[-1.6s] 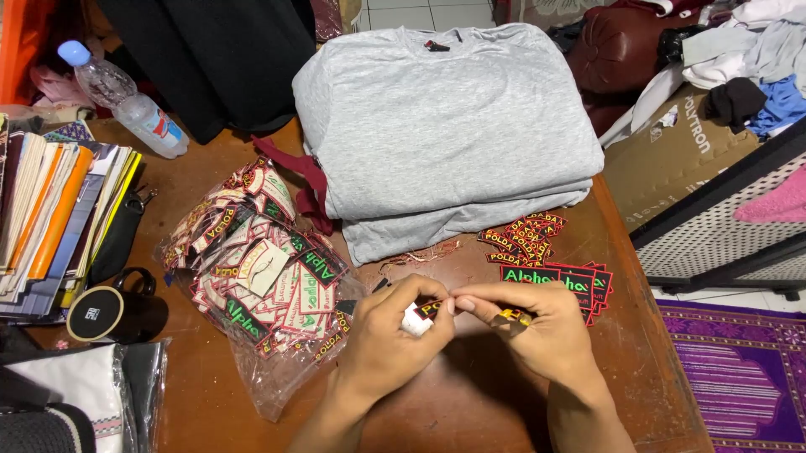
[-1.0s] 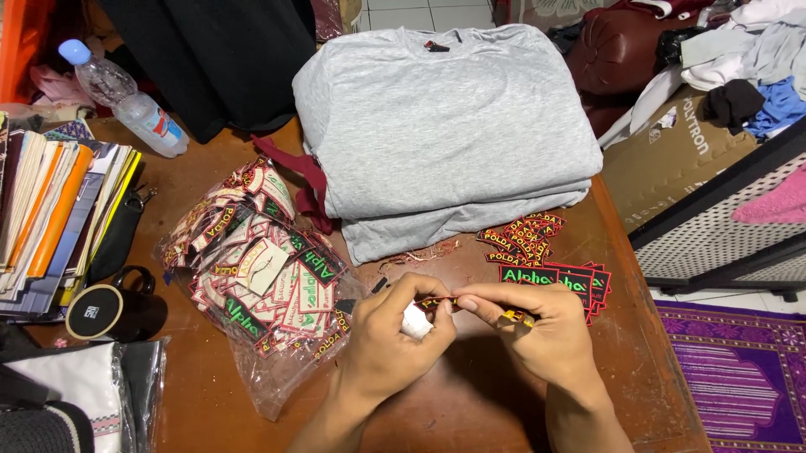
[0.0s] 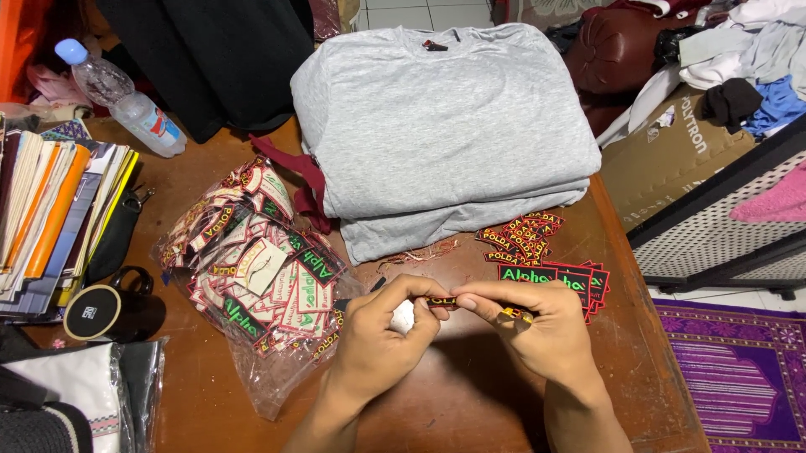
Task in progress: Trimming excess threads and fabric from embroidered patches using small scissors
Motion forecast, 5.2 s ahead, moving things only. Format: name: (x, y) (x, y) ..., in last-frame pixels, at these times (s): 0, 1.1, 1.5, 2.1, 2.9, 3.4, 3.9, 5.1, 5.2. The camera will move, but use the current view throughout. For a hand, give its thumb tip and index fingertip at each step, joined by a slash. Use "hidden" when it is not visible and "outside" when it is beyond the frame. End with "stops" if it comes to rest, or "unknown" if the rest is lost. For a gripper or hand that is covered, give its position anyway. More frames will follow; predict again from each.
yellow thread snips: (514, 316) (493, 325) (493, 328) (528, 304) (502, 315) (519, 310) (528, 298) (497, 310) (500, 305)
curved POLDA patch: (443, 301) (464, 305) (459, 306) (429, 290) (443, 297) (432, 285) (428, 285) (442, 290) (447, 292)
left hand: (427, 302)/(444, 294) (438, 304)/(443, 302) (439, 305)/(447, 303) (396, 287)/(403, 289) (432, 296)/(439, 301) (418, 286)/(425, 292) (412, 286)/(421, 293) (429, 295)/(444, 287) (437, 295)/(444, 289)
right hand: (465, 302)/(460, 291) (443, 308)/(452, 300) (457, 303)/(452, 301) (486, 281)/(475, 263) (454, 300)/(449, 301) (474, 287)/(480, 244) (495, 271)/(487, 265) (456, 290)/(452, 297) (457, 290)/(455, 299)

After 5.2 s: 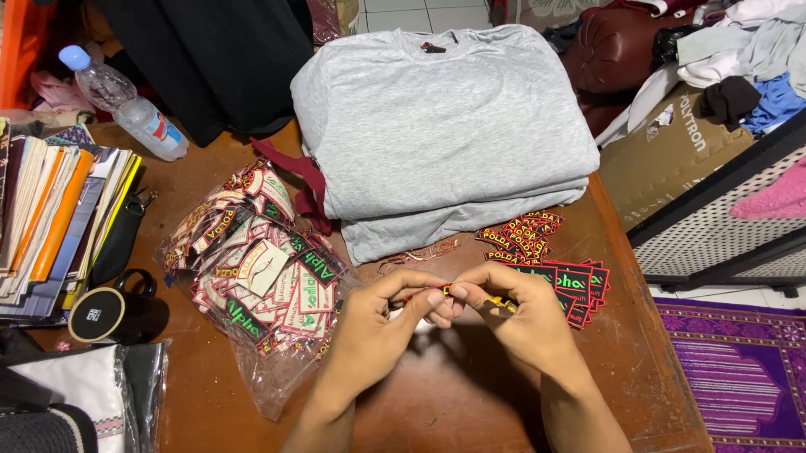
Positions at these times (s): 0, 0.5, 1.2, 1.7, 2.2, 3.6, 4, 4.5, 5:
yellow thread snips: (500, 303) (562, 278) (502, 295) (433, 345) (431, 347) (487, 292) (467, 310) (463, 322) (485, 301)
curved POLDA patch: (447, 291) (507, 244) (515, 243) stops
rectangular Alpha patch: hidden hidden hidden hidden hidden (433, 315) (439, 327) (440, 348) (429, 308)
left hand: (436, 294)/(444, 288) (387, 271)/(399, 269) (368, 315)/(382, 306) (324, 364)/(330, 341) (321, 301)/(316, 299) (419, 310)/(426, 304) (421, 315)/(423, 309) (435, 335)/(436, 328) (407, 308)/(409, 306)
right hand: (457, 289)/(455, 298) (528, 251)/(517, 269) (483, 278)/(477, 278) (419, 325)/(413, 327) (416, 325)/(412, 328) (458, 284)/(477, 314) (440, 309)/(443, 312) (434, 324)/(438, 322) (457, 297)/(457, 307)

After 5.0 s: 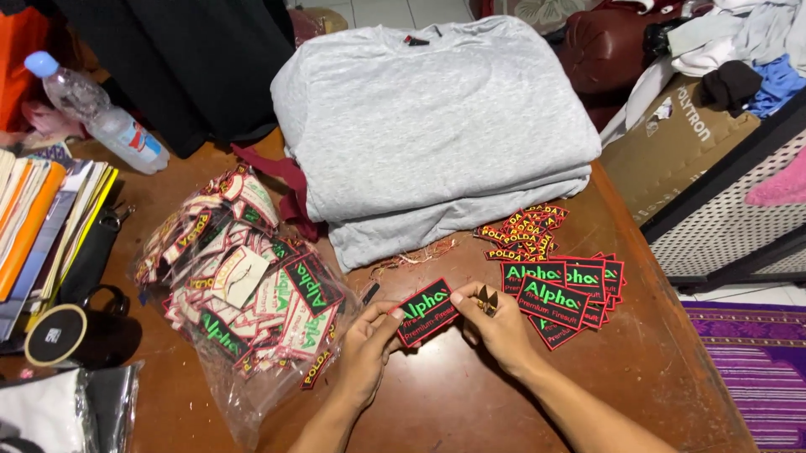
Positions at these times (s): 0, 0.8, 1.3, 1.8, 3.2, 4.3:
yellow thread snips: (486, 301) (481, 304) (483, 304) (490, 302) (505, 290) (470, 320)
rectangular Alpha patch: (424, 312) (421, 316) (419, 309) (428, 313) (423, 310) (414, 345)
left hand: (399, 314)/(403, 312) (406, 319)/(414, 316) (402, 316)/(400, 322) (399, 317)/(410, 324) (397, 315)/(408, 322) (424, 334)/(420, 330)
right hand: (454, 298)/(455, 310) (451, 298)/(450, 313) (457, 295)/(448, 293) (464, 290)/(455, 299) (479, 275)/(473, 280) (445, 315)/(441, 317)

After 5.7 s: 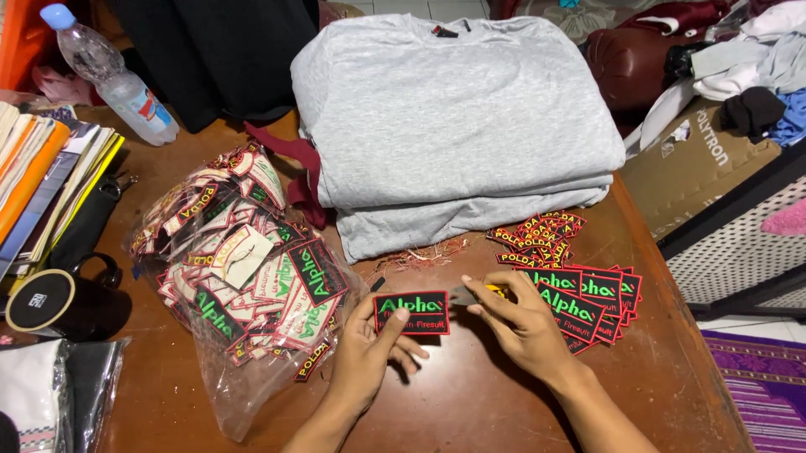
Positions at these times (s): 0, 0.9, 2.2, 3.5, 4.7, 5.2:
yellow thread snips: (484, 293) (488, 302) (481, 305) (478, 308) (504, 281) (472, 306)
left hand: (406, 311)/(405, 308) (414, 326)/(427, 326) (416, 330)/(429, 328) (417, 330)/(432, 326) (410, 324)/(421, 326) (417, 329)/(432, 327)
right hand: (474, 312)/(466, 280) (491, 308)/(484, 286) (486, 315)/(476, 294) (488, 314)/(474, 299) (513, 292)/(510, 268) (479, 315)/(472, 296)

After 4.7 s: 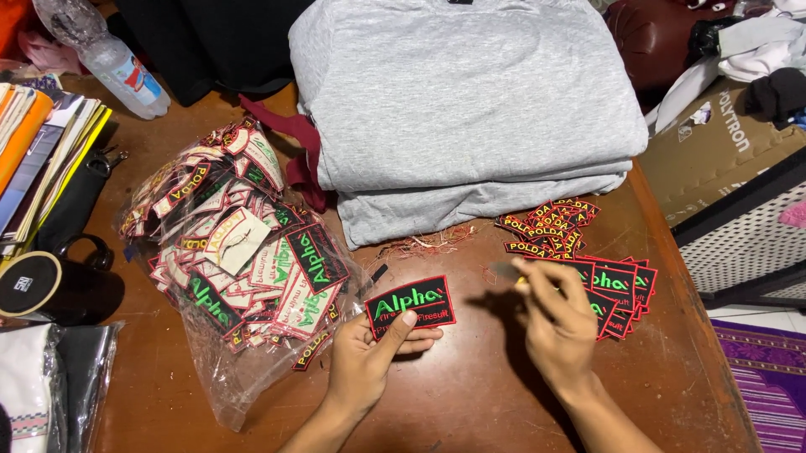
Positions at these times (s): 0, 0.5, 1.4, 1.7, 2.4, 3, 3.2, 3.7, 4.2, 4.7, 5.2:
yellow thread snips: (514, 273) (479, 299) (475, 301) (475, 302) (482, 300) (477, 302) (478, 302) (482, 299) (472, 307) (512, 296) (490, 361)
left hand: (413, 316)/(425, 318) (421, 322)/(436, 320) stops
right hand: (522, 285)/(522, 261) (486, 309)/(480, 289) (491, 308)/(477, 291) (496, 306)/(477, 292) (498, 302)/(480, 287) (501, 303)/(476, 292) (501, 305)/(477, 291) (493, 305)/(483, 289) (494, 311)/(472, 295) (510, 310)/(497, 277) (457, 349)/(460, 345)

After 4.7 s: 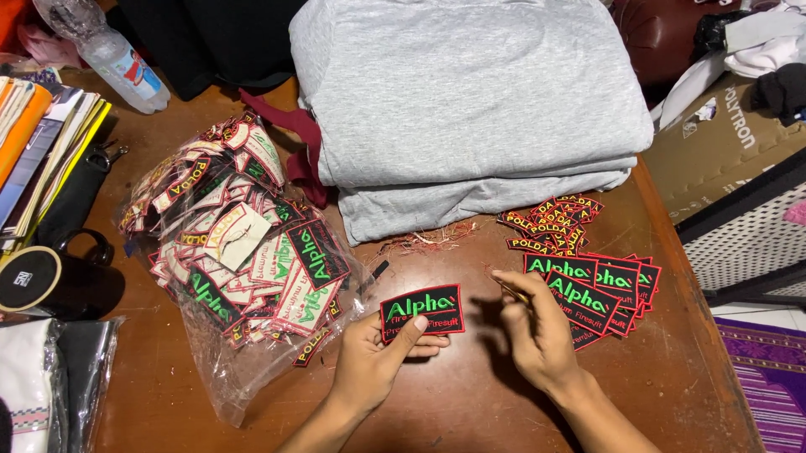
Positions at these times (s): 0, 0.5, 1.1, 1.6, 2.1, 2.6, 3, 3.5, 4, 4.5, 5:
yellow thread snips: (514, 293) (491, 358) (498, 349) (487, 346) (507, 326) (513, 327) (517, 324) (517, 311) (513, 312) (487, 329) (536, 301)
rectangular Alpha patch: (422, 313) (422, 312) (426, 315) (428, 317) (424, 312) (414, 309) (413, 308) (428, 319) (436, 320) (437, 321) (459, 329)
left hand: (423, 321)/(436, 321) (425, 318)/(438, 319) (426, 321)/(442, 319) (430, 325)/(441, 316) (426, 318)/(438, 317) (415, 316)/(426, 315) (415, 315)/(424, 314) (429, 327)/(442, 326) (437, 329)/(445, 331) (437, 331)/(447, 325) (493, 336)/(502, 273)
right hand: (512, 307)/(500, 273) (459, 346)/(462, 342) (467, 322)/(480, 324) (470, 313)/(476, 313) (483, 302)/(488, 299) (488, 304)/(488, 304) (489, 307)/(489, 306) (496, 292)/(494, 295) (480, 295)/(477, 296) (450, 329)/(454, 322) (483, 321)/(492, 317)

